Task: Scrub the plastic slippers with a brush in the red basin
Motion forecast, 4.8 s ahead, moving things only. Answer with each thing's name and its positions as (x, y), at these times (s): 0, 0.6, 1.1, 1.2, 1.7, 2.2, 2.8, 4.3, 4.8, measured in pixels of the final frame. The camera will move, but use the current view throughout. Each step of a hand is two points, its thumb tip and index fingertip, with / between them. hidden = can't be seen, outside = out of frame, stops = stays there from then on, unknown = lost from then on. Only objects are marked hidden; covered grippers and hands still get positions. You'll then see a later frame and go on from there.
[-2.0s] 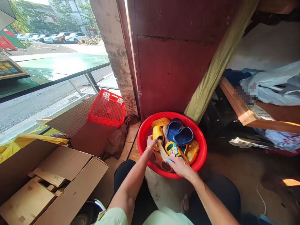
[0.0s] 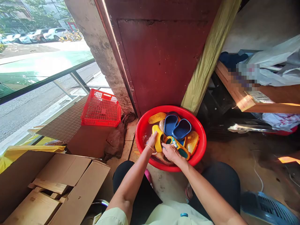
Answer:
scrub brush with blue handle: (165, 147) (166, 147) (168, 154) (167, 154) (164, 132) (162, 134) (162, 136) hidden (195, 136)
yellow clog with green cartoon: (158, 137) (160, 138) (155, 135) (154, 135) (155, 129) (156, 138) (155, 137) (180, 123) (179, 126)
left hand: (158, 131)/(161, 134) (160, 132)/(161, 133) (151, 130)/(153, 129) (150, 130)/(151, 129) (159, 135)/(152, 128) (156, 150)/(150, 142) (153, 142)/(152, 129) (184, 134)/(188, 127) (174, 140)/(173, 137)
right hand: (165, 148)/(161, 147) (167, 151)/(164, 148) (177, 166)/(172, 162) (177, 166)/(172, 161) (167, 140)/(164, 138) (170, 145)/(166, 141) (166, 146)/(163, 143) unknown

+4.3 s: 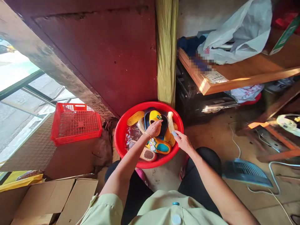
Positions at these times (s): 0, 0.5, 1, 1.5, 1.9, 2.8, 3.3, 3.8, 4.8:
scrub brush with blue handle: hidden (171, 128) (165, 131) (170, 125) (170, 125) (165, 129) (163, 130) (162, 130) (153, 124)
yellow slipper with teal insole: (159, 146) (159, 146) (159, 145) (151, 125) (155, 121) (152, 124) stops
beige sandal with red charm: (144, 153) (144, 153) (144, 153) (144, 153) (144, 153) (146, 146) (121, 128) (141, 139) (137, 140)
left hand: (160, 128)/(163, 121) (151, 137)/(151, 134) (154, 144)/(149, 144) (144, 128)/(140, 124) (148, 128)/(145, 120) (139, 155)/(142, 142) (128, 133)/(125, 125) (140, 142)/(136, 131) (135, 144)/(135, 133)

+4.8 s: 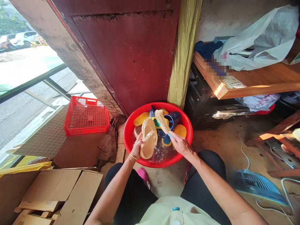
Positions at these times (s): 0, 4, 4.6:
beige sandal with red charm: (148, 138) (156, 130) (152, 127)
left hand: (145, 141)/(145, 131) (157, 128)/(156, 126) (147, 126)/(155, 127)

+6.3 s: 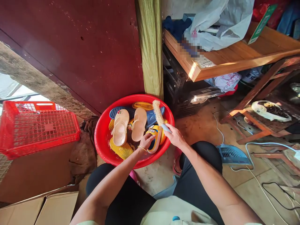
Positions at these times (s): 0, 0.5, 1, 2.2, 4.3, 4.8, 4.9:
scrub brush with blue handle: (159, 116) (163, 113) (157, 108) (161, 110) (157, 118) (149, 113) (142, 117)
yellow clog with green cartoon: hidden hidden hidden hidden (121, 113) (135, 127) (133, 130)
yellow slide with navy insole and white rim: (153, 138) (142, 126) (130, 120) (141, 151) stops
left hand: (156, 135)/(155, 137) (134, 122)/(138, 123) (127, 119)/(128, 118) unknown
right hand: (165, 131)/(164, 124) (167, 129)/(166, 122) (160, 125)/(159, 117) (166, 127)/(165, 121) (166, 134)/(163, 127) (156, 131)/(154, 123) (155, 132)/(152, 124)

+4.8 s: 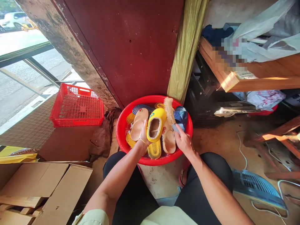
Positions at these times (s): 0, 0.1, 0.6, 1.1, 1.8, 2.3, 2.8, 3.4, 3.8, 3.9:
scrub brush with blue handle: (171, 115) (163, 117) (186, 117) (180, 121) (176, 122) (167, 119) (175, 139) (163, 129) (168, 142) (165, 136)
yellow clog with green cartoon: (156, 125) (154, 127) (156, 128) (154, 131) (151, 131) (149, 133) (160, 142) (160, 142) hidden hidden
plain beige sandal: (169, 139) (169, 139) (169, 139) (169, 139) (169, 139) (169, 139) (157, 126) stops
left hand: (147, 120)/(158, 122) (147, 120)/(157, 122) (155, 125)/(154, 123) (152, 132)/(151, 124) (170, 143)/(165, 138) (163, 137)/(165, 136) (158, 123)/(158, 123) (159, 128)/(158, 124) (158, 126)/(153, 120) (159, 128)/(154, 120)
right hand: (174, 134)/(173, 126) (173, 135)/(171, 126) (188, 133)/(190, 125) (183, 132)/(182, 130) (186, 134)/(182, 131) (174, 129)/(172, 125) (190, 149)/(184, 144) (165, 133)/(163, 130) (175, 148)/(170, 146) (172, 144)/(168, 141)

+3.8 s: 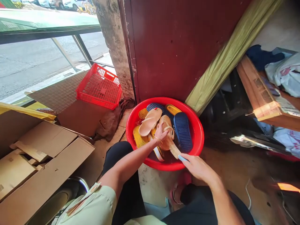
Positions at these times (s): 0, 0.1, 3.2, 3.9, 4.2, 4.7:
scrub brush with blue handle: (174, 150) (173, 143) (191, 120) (179, 133) (185, 129) (188, 124)
yellow clog with green cartoon: hidden hidden hidden (167, 144) (168, 141) (172, 137)
plain beige sandal: (166, 131) (167, 132) hidden (176, 129) stops
right hand: (181, 159)/(175, 156) (178, 154)/(174, 149) (192, 137)/(192, 130) (181, 148)/(179, 138) (186, 143)/(186, 136) (181, 133)/(179, 137)

